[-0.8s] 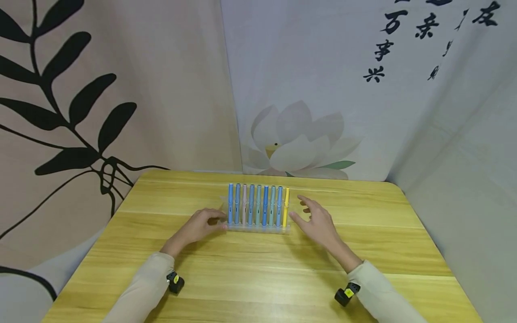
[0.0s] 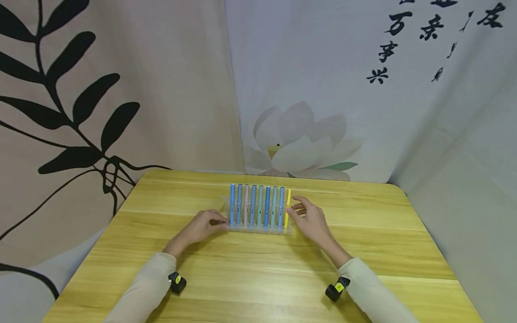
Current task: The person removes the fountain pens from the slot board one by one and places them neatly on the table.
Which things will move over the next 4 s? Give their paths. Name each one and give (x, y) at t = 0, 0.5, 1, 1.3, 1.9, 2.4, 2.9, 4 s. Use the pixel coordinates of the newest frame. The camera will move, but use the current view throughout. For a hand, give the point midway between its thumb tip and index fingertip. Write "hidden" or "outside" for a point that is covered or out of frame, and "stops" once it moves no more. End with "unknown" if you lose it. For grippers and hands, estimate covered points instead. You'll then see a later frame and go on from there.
yellow fountain pen: (288, 209) (288, 209) (288, 208) (290, 205) (299, 204) (307, 210) (315, 217) (322, 229)
right hand: (284, 203) (282, 201) (283, 201) (285, 198) (293, 196) (302, 202) (309, 208) (316, 219)

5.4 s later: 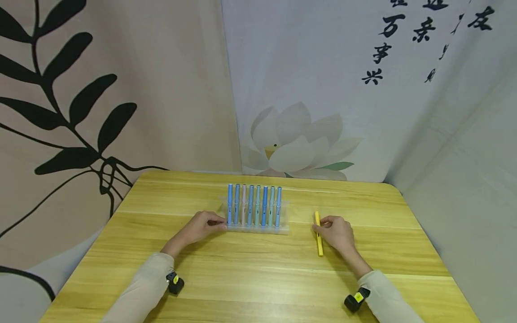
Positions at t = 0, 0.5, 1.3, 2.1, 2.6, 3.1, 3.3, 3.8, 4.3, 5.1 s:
right hand: (312, 224) (312, 225) (310, 212) (294, 209) (283, 211) (277, 211) (275, 210) (272, 207) (272, 208) (279, 200)

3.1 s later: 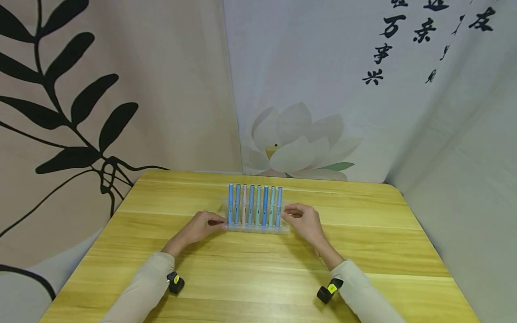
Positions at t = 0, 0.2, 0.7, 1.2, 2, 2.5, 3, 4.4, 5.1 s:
blue fountain pen: (279, 207) (279, 207) (279, 207) (279, 207) (285, 201) (295, 200) (305, 202) (331, 218) (332, 230)
right hand: (278, 211) (276, 210) (272, 207) (272, 208) (279, 200) (288, 199) (298, 200) (325, 216) (325, 227)

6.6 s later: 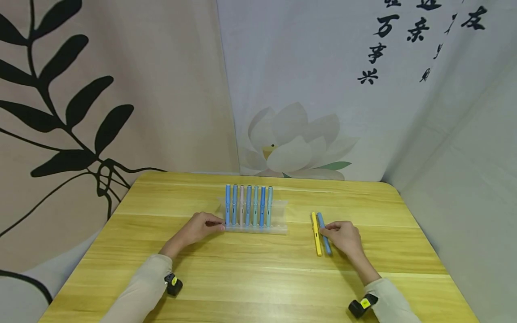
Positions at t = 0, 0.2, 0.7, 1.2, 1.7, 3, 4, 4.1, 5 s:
right hand: (318, 230) (318, 230) (319, 222) (309, 213) (293, 210) (268, 210) (262, 210) (263, 210) (268, 204)

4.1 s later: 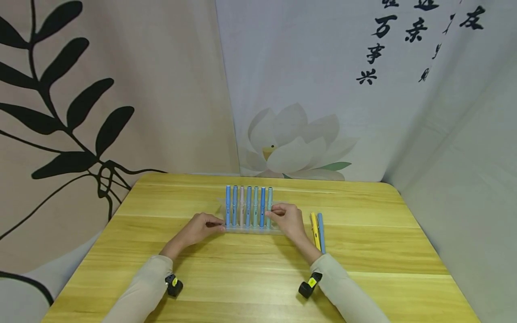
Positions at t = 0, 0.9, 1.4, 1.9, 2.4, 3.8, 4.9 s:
pale teal fountain pen: (270, 207) (275, 203) (284, 205) (294, 206) (304, 209) (327, 216) (331, 227)
right hand: (262, 210) (268, 205) (277, 206) (288, 207) (297, 209) (321, 214) (326, 224)

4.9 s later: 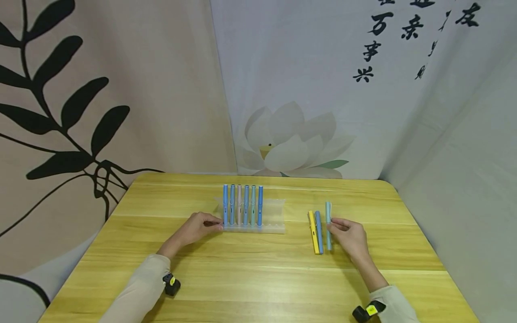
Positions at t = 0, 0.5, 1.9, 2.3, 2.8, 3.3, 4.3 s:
right hand: (324, 222) (322, 225) (321, 229) (322, 227) (318, 216) (306, 210) (273, 209)

